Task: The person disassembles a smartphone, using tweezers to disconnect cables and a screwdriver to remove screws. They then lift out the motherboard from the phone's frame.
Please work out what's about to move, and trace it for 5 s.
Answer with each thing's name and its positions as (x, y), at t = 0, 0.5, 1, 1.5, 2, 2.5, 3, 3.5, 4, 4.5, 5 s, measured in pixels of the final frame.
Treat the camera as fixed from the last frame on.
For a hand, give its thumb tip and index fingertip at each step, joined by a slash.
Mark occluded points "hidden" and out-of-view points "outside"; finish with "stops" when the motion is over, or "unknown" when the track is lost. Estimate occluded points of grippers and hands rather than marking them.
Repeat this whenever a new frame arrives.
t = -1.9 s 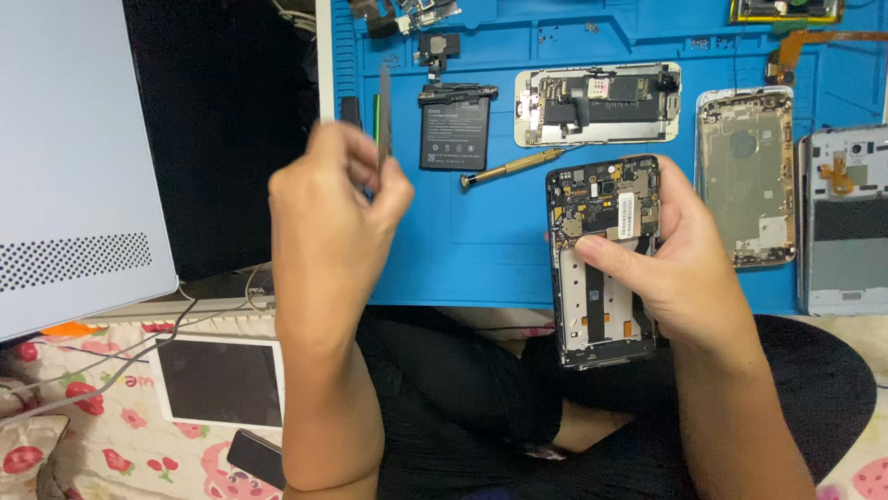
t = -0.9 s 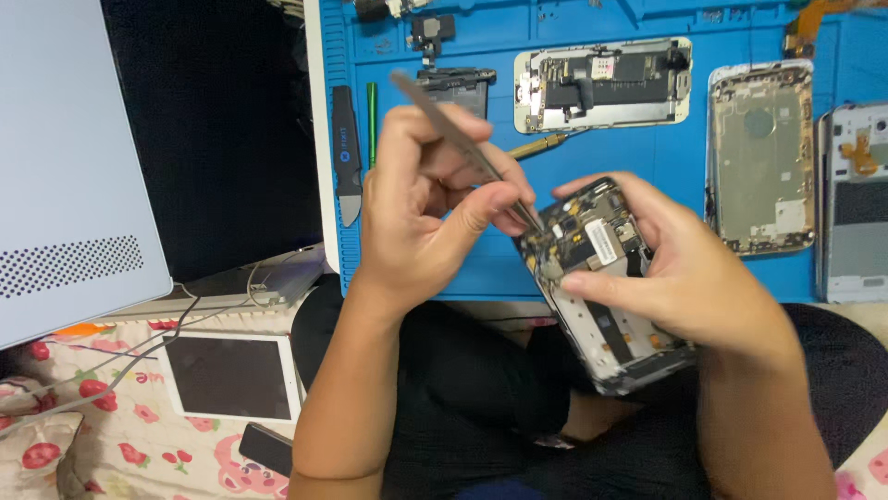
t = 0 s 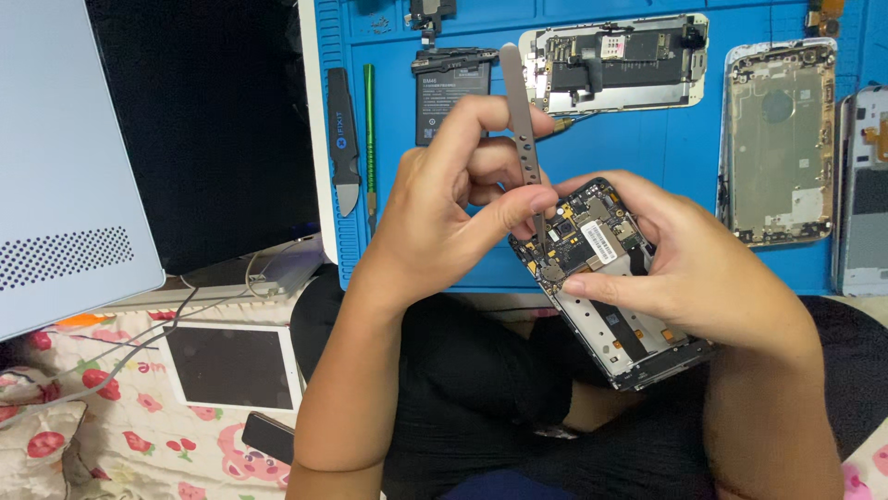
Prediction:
metal tweezers: (526, 142) (528, 144) (528, 143) (501, 128) (467, 118) (470, 115) (473, 109) (473, 114) (448, 108) (461, 161) (465, 186)
black smartphone frame: (609, 283) (604, 285) (606, 283) (612, 270) (616, 237) (616, 236) (617, 236) (615, 241) (597, 273) (591, 293) (597, 308)
motherboard with white barcode label: (579, 237) (571, 241) (573, 238) (585, 223) (609, 186) (609, 185) (611, 187) (608, 185) (560, 241) (553, 260) (558, 271)
left hand: (552, 199)/(543, 131) (550, 197)/(544, 136) (551, 197)/(542, 135) (533, 175)/(512, 115) (511, 158)/(469, 109) (513, 153)/(469, 101) (510, 139)/(476, 92) (497, 135)/(473, 87) (489, 143)/(452, 97) (516, 199)/(463, 151) (523, 223)/(473, 176)
right hand: (564, 294)/(552, 206) (558, 295)/(548, 214) (557, 291)/(548, 212) (566, 282)/(565, 191) (587, 238)/(614, 148) (585, 239)/(617, 148) (587, 238)/(619, 150) (601, 234)/(608, 139) (590, 282)/(563, 214) (584, 303)/(554, 226) (594, 313)/(560, 227)

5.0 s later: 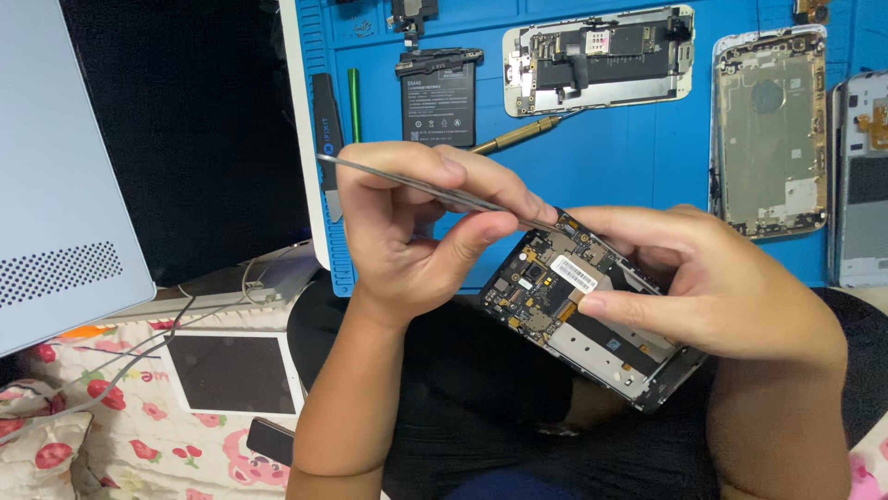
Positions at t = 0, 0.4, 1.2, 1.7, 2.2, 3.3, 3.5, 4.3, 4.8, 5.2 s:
metal tweezers: (444, 194) (447, 203) (440, 169) (441, 167) (444, 160) (452, 130) (455, 128) (429, 125) (406, 115) (401, 122)
black smartphone frame: (590, 308) (590, 304) (586, 275) (582, 269) (582, 265) (577, 261) (575, 259) (581, 270) (580, 253) (585, 240)
motherboard with white barcode label: (549, 272) (550, 267) (546, 244) (544, 240) (543, 237) (541, 234) (539, 233) (547, 241) (556, 215) (572, 192)
tiny camera module: hidden hidden hidden hidden hidden hidden hidden hidden (515, 211) (534, 182)
left hand: (504, 229)/(450, 185) (513, 232)/(465, 193) (488, 192)/(437, 162) (491, 191)/(441, 156) (492, 188)/(444, 150) (497, 153)/(458, 127) (497, 146)/(454, 124) (467, 136)/(430, 114) (438, 123)/(409, 100) (439, 134)/(419, 114)
right hand: (586, 314)/(551, 227) (587, 306)/(552, 221) (577, 285)/(550, 210) (575, 278)/(549, 205) (575, 273)/(552, 201) (572, 275)/(544, 201) (571, 275)/(544, 199) (571, 227)/(578, 246) (617, 181)/(608, 228) (643, 163)/(651, 218)

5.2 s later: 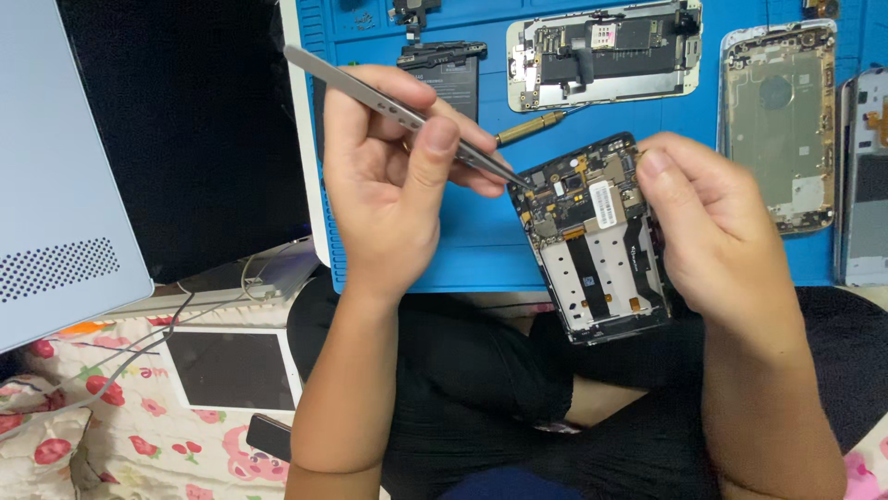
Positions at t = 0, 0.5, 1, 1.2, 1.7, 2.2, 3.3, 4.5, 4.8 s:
metal tweezers: (405, 118) (413, 155) (420, 156) (421, 154) (424, 121) (417, 134) (450, 247) (440, 234) (449, 239)
black smartphone frame: (590, 239) (600, 234) (602, 235) (602, 235) (601, 227) (603, 230) (616, 244) (622, 250) (623, 251)
motherboard with white barcode label: (577, 190) (594, 177) (595, 177) (595, 177) (595, 179) (597, 182) (614, 178) (613, 188) (612, 188)
tiny camera module: (538, 179) (556, 156) (556, 157) (557, 158) (552, 168) (556, 169) (579, 154) (584, 167) (582, 169)
left hand: (444, 131)/(423, 110) (497, 173)/(423, 145) (508, 175)/(432, 145) (507, 177)/(433, 143) (494, 149)/(434, 114) (496, 159)/(426, 125) (523, 244)/(477, 226) (509, 240)/(469, 232) (525, 244)/(481, 235)
right hand: (650, 161)/(657, 217) (672, 151)/(660, 205) (673, 150)/(662, 204) (675, 150)/(664, 201) (679, 159)/(645, 181) (681, 160)/(651, 179) (696, 150)/(651, 174) (687, 148)/(646, 175) (685, 150)/(644, 171)

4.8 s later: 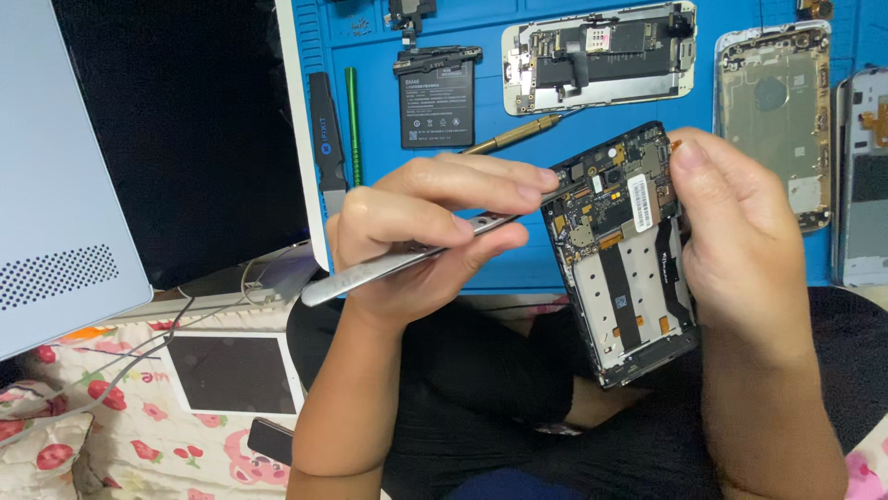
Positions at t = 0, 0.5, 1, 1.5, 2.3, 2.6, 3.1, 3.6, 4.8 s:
metal tweezers: (441, 243) (459, 265) (414, 137) (439, 122) (563, 54) (509, 26) (459, 118) (498, 137) (556, 245)
black smartphone frame: (617, 253) (628, 260) (774, 175) (820, 163) (762, 170) (724, 175) (641, 190) (646, 193) (667, 236)
motherboard with white barcode label: (606, 190) (608, 194) (810, 88) (867, 73) (792, 83) (748, 94) (667, 123) (671, 128) (680, 138)
tiny camera module: (577, 171) (576, 164) (492, 54) (489, 30) outside outside stops
left hand: (518, 247)/(472, 239) (536, 264)/(482, 260) (463, 112)/(425, 132) (475, 91)/(453, 125) (600, 27)/(582, 35) (563, 9)/(538, 13) (538, 136)/(471, 102) (576, 169)/(517, 124) (613, 268)/(581, 245)
right hand: (678, 152)/(638, 172) (669, 153)/(636, 176) outside/(827, 57) outside (874, 102)/(858, 71) (807, 122)/(782, 51) (656, 169)/(687, 76) (655, 174)/(692, 84) (698, 184)/(675, 108)

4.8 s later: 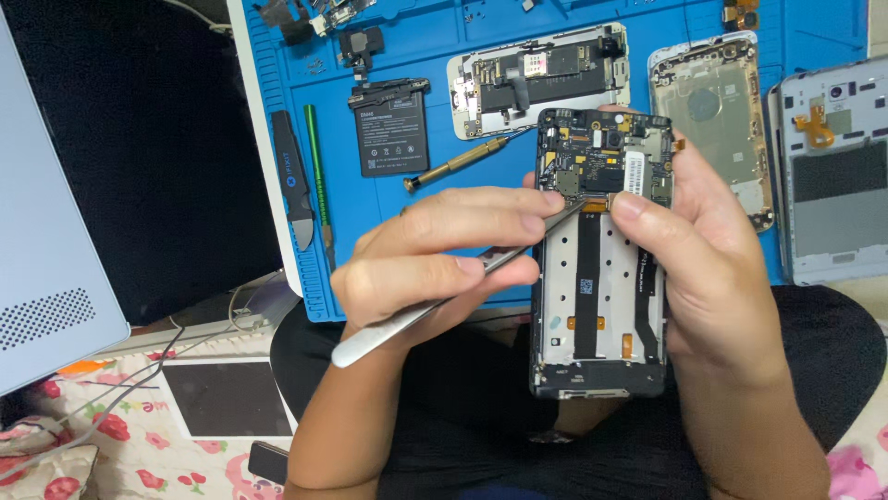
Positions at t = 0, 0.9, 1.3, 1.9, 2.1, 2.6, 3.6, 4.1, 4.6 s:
metal tweezers: (469, 275) (489, 273) (494, 276) (425, 211) (436, 203) (435, 189) (450, 210) (448, 225) (500, 230)
black smartphone frame: (602, 251) (615, 253) (617, 255) (609, 220) (611, 207) (607, 204) (636, 169) (637, 151) (557, 217)
motherboard with white barcode label: (605, 160) (605, 157) (602, 159) (629, 150) (637, 145) (637, 142) (664, 92) (670, 82) (558, 161)
left hand: (531, 291)/(478, 277) (537, 281)/(495, 281) (545, 276)/(510, 284) (482, 219)/(402, 203) (492, 211)/(416, 190) (492, 199)/(418, 177) (483, 239)/(433, 194) (476, 258)/(449, 204) (499, 223)/(531, 222)
right hand: (620, 204)/(602, 130) (627, 198)/(591, 147) (624, 200)/(587, 158) (620, 197)/(638, 115) (623, 195)/(654, 106) (624, 196)/(666, 108) (648, 158)/(706, 42) (768, 122)/(708, 19) (617, 174)/(548, 104)

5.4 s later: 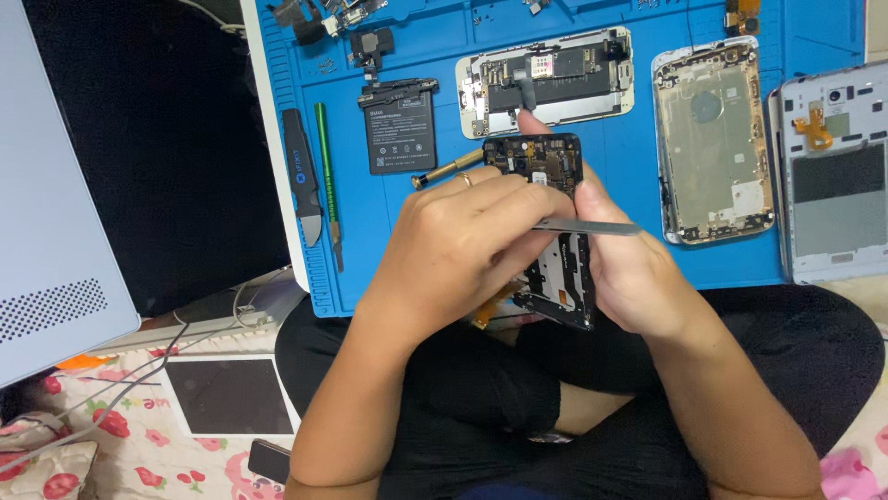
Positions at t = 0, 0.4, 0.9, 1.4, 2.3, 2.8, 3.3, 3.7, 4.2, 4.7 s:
metal tweezers: (569, 226) (572, 225) (588, 236) (594, 275) (491, 139) (526, 147) (510, 168) (425, 126) (466, 138) (467, 142)
black smartphone frame: (549, 239) (550, 243) (559, 244) (578, 198) (559, 224) (554, 224) (556, 220) (577, 208) (560, 223) (560, 226)
motherboard with white barcode label: (536, 164) (530, 168) (551, 162) (581, 137) (546, 178) (543, 175) (533, 178) (516, 160) (537, 181) (545, 170)
left hand: (548, 220)/(553, 227) (545, 237)/(549, 238) (571, 217)/(591, 204) (578, 273)/(577, 260) (516, 182)/(501, 123) (544, 206)/(521, 139) (528, 197)/(516, 171) (486, 170)/(468, 139) (521, 185)/(510, 156) (527, 179)/(513, 152)
right hand: (579, 184)/(526, 132) (574, 189)/(515, 140) (598, 166)/(558, 97) (645, 145)/(572, 95) (593, 173)/(517, 205) (597, 175)/(527, 172) (603, 168)/(526, 179) (616, 172)/(529, 164) (599, 167)/(510, 174) (611, 159)/(508, 173)

